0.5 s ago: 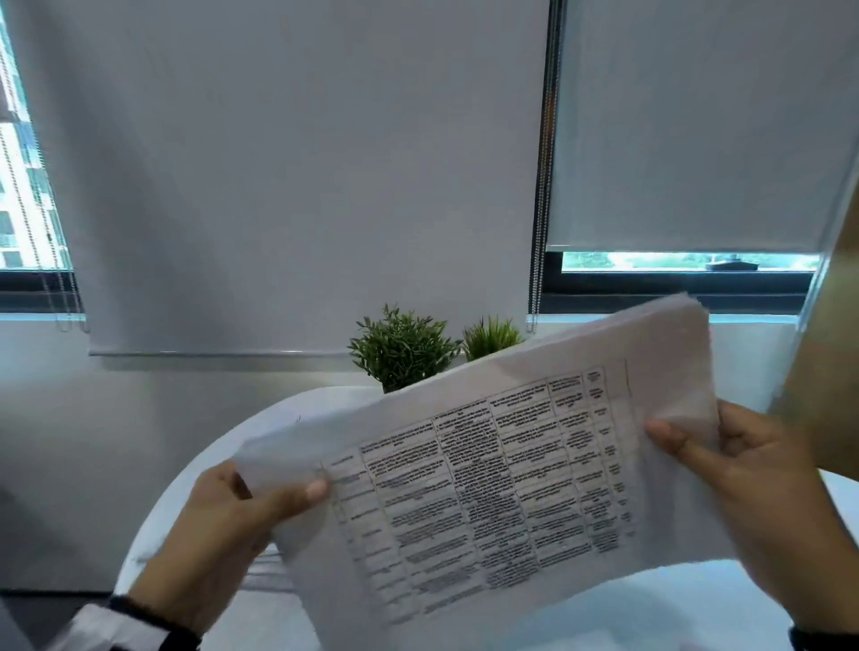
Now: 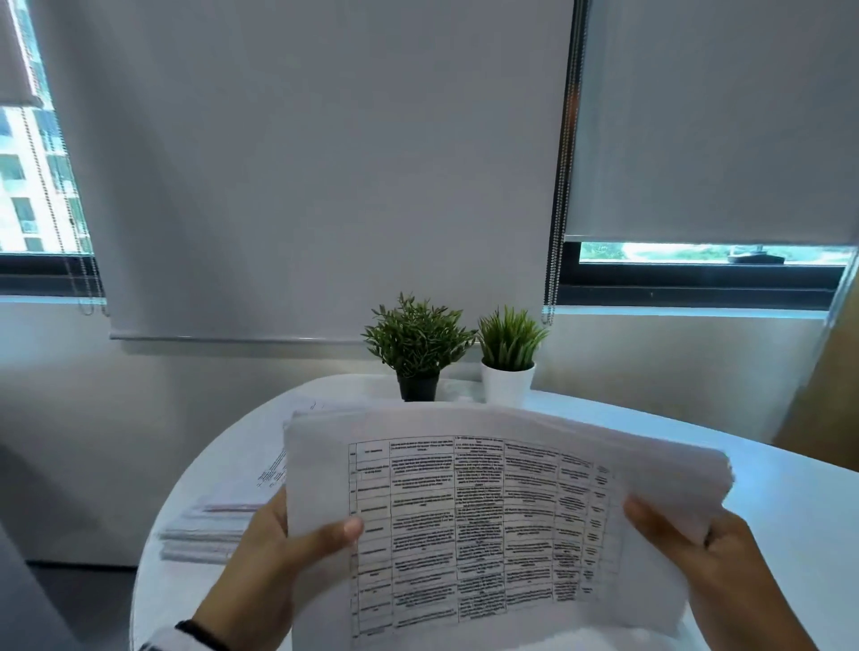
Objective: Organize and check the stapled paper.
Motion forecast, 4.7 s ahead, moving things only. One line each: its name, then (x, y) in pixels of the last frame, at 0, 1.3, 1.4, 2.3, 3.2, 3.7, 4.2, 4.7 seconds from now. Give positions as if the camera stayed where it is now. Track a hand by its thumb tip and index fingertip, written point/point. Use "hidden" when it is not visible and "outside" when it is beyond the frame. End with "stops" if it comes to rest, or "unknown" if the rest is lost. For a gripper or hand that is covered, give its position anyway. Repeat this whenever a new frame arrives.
sheaf of papers with printed table: (490, 530) (512, 533) (526, 526) (491, 467) (409, 470) (428, 472) (428, 469) (510, 523)
blue stapler: hidden hidden hidden hidden (558, 474) (587, 255) (435, 263) (403, 249)
left hand: (383, 562)/(376, 497) (377, 515)/(316, 442) (421, 462)/(343, 366) (425, 376)/(436, 392) (341, 399)/(351, 419) (359, 399)/(380, 408) (401, 396)/(408, 419) (424, 401)/(423, 430)
right hand: (648, 548)/(610, 511) (598, 418)/(585, 431) (576, 404)/(580, 419) (562, 325)/(576, 317) (543, 457)/(566, 464) (595, 216)/(595, 222) (418, 237)/(433, 239) (388, 185)/(393, 230)

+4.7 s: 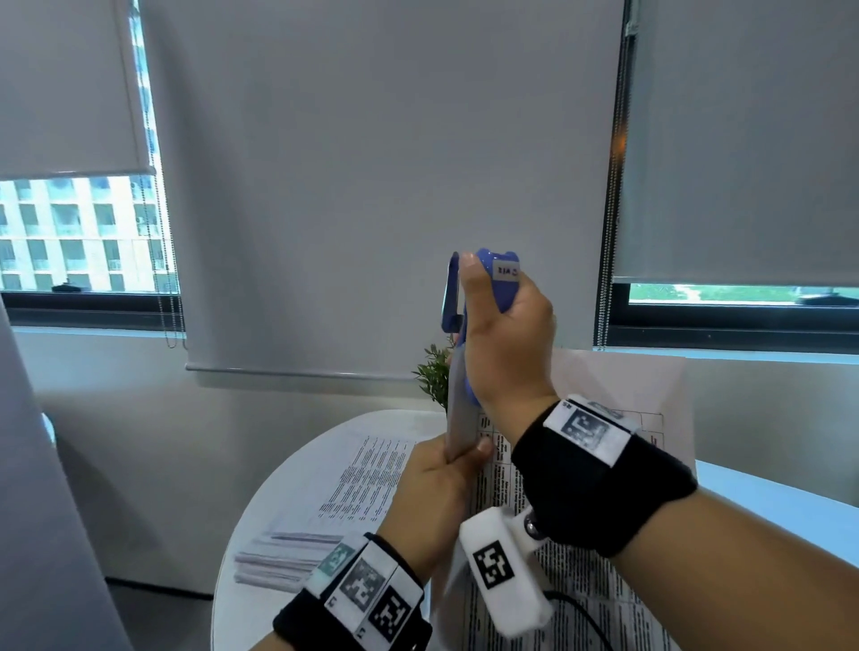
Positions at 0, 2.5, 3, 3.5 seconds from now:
sheaf of papers with printed table: (577, 570) (387, 491) (377, 493) (371, 498)
blue stapler: (476, 306) (633, 620) (473, 532) (476, 547)
left hand: (491, 444)/(487, 472) (365, 542)/(349, 533) (386, 573)/(360, 552) (380, 580)/(356, 560)
right hand: (467, 253)/(466, 288) (601, 554)/(596, 614) (473, 514)/(472, 509) (462, 525)/(463, 534)

